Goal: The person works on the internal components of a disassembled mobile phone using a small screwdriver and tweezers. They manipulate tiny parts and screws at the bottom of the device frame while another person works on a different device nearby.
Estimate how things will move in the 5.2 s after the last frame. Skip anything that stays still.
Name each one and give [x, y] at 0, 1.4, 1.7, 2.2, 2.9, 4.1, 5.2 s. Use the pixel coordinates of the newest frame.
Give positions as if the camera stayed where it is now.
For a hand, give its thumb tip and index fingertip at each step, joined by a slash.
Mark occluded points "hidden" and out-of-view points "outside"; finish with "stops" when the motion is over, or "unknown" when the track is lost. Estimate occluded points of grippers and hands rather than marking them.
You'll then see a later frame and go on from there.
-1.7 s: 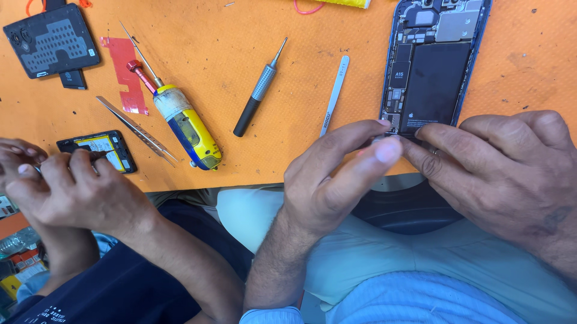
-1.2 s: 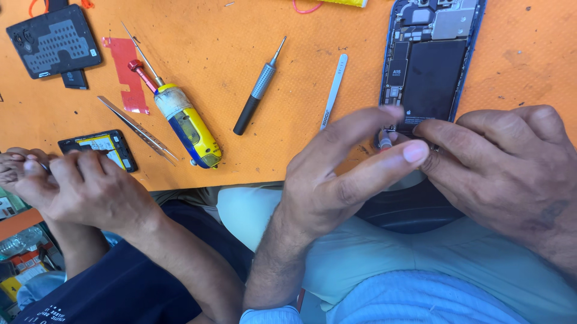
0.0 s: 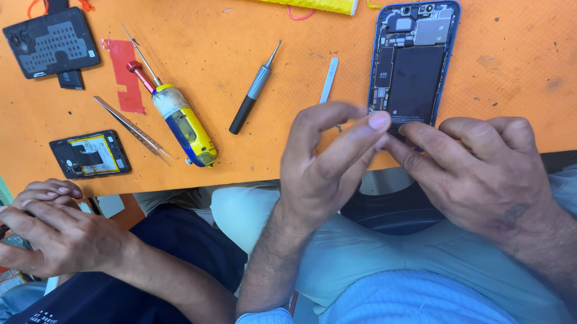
gray precision screwdriver with red cap: hidden [329, 111] [328, 109] [328, 108] [332, 109] [391, 156] hidden
left hand: [378, 136]/[377, 119] [339, 114]/[314, 96] [340, 114]/[315, 95] [338, 114]/[313, 95] [340, 114]/[313, 92] [414, 164]/[378, 137] [387, 138]/[369, 123]
right hand: [411, 158]/[393, 133] [489, 112]/[496, 94] [495, 100]/[502, 96] [508, 94]/[510, 93] [509, 94]/[517, 93] [428, 151]/[462, 114] [428, 156]/[412, 135]

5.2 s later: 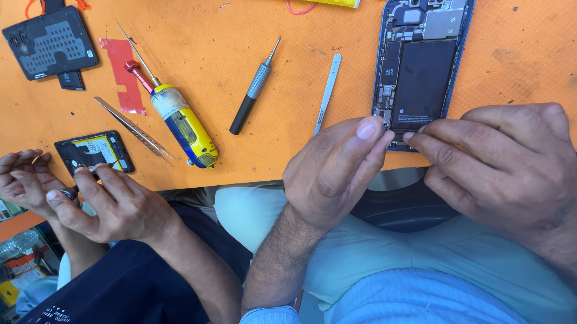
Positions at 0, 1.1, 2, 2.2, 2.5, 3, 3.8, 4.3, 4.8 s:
left hand: [387, 138]/[367, 124] [404, 142]/[403, 124] [397, 141]/[411, 125] [402, 151]/[403, 130] [394, 142]/[407, 127] [386, 142]/[390, 123] [320, 125]/[232, 116] [318, 123]/[231, 116] [319, 124]/[241, 116]
right hand: [430, 156]/[414, 134] [434, 147]/[422, 134] [464, 142]/[448, 147] [466, 142]/[448, 147] [465, 142]/[451, 150] [458, 154]/[450, 160] [529, 190]/[530, 181] [534, 190]/[539, 179] [548, 177]/[553, 164]

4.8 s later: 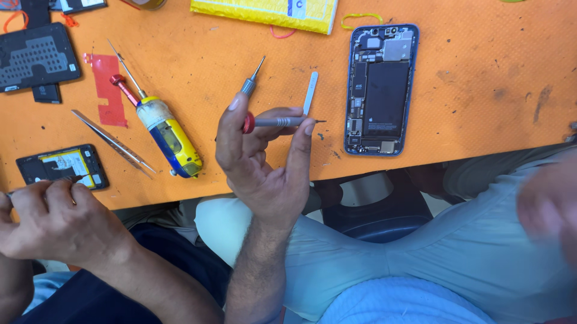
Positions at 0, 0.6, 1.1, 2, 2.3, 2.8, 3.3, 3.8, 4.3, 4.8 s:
gray precision screwdriver with red cap: [279, 121] [295, 112] [307, 111] [308, 110] [308, 109] [290, 115] [354, 134] [365, 143] [366, 145] [367, 150]
left hand: [306, 125]/[240, 112] [312, 120]/[269, 97] [325, 121]/[291, 96] [323, 119]/[292, 92] [324, 117]/[289, 91] [325, 121]/[252, 99] [379, 146]/[317, 111] [394, 156]/[340, 127] [395, 160]/[335, 128] [396, 159]/[335, 133]
right hand: [496, 166]/[498, 156] [474, 107]/[476, 102] [478, 106]/[475, 99] [448, 104]/[450, 94] [450, 113]/[455, 109] [449, 124]/[449, 110] [434, 144]/[442, 114] [434, 150]/[449, 108] [436, 150]/[449, 111] [437, 154]/[450, 108]

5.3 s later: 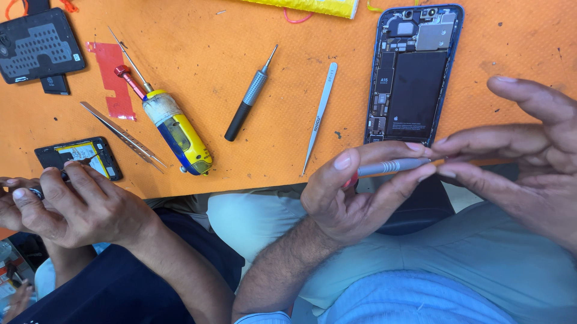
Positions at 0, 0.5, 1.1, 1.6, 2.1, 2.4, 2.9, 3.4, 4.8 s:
gray precision screwdriver with red cap: [388, 167] [409, 169] [444, 184] [448, 178] [456, 196] [454, 195] [372, 160] [325, 122] [353, 136]
left hand: [423, 175]/[353, 155] [421, 176]/[441, 163] [444, 189]/[493, 206] [442, 200]/[484, 201] [454, 210]/[498, 220] [440, 212]/[495, 225] [393, 173]/[387, 164] [338, 128]/[305, 110] [367, 146]/[336, 114]
right hand: [457, 166]/[502, 84] [444, 145]/[460, 91] [457, 146]/[462, 98] [457, 165]/[465, 97] [462, 163]/[467, 103] [538, 122]/[528, 109] [504, 87]/[513, 68] [498, 80]/[501, 79] [477, 114]/[490, 106]

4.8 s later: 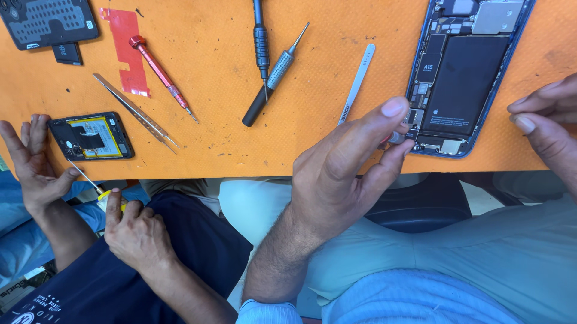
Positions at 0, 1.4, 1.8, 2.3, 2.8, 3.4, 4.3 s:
gray precision screwdriver with red cap: [396, 137] [387, 147] [417, 170] [411, 176] [421, 180] [406, 177] [381, 166]
left hand: [407, 147]/[384, 112] [419, 158]/[343, 122] [443, 181]/[384, 150] [446, 185]/[369, 160] [453, 189]/[396, 156] [438, 186]/[377, 159] [396, 162]/[359, 165]
right hand: [521, 115]/[537, 107] [494, 150]/[504, 106] [497, 155]/[505, 107] [497, 164]/[513, 111] [497, 168]/[521, 111] [476, 188]/[511, 99] [454, 167]/[429, 142]

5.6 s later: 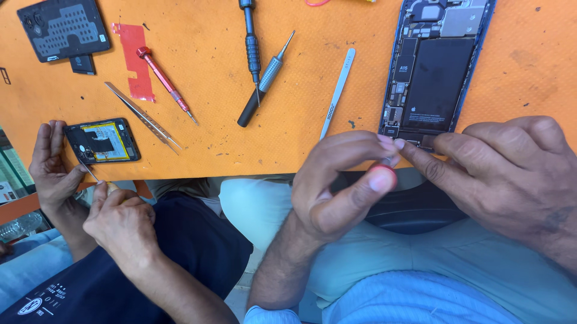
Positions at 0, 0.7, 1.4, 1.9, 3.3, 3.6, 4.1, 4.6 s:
gray precision screwdriver with red cap: [386, 166] [387, 168] [344, 148] [330, 129] [336, 127] stops
left hand: [388, 170]/[386, 167] [400, 169]/[395, 166] [377, 148]/[340, 143] [350, 132]/[304, 130] [354, 130]/[314, 124] [357, 131]/[316, 124] [357, 130]/[315, 124] [356, 129]/[312, 120]
right hand: [434, 171]/[411, 146] [436, 171]/[411, 148] [439, 168]/[407, 145] [473, 163]/[440, 141] [488, 140]/[491, 125] [487, 137]/[488, 123] [484, 138]/[489, 122] [478, 137]/[486, 121]

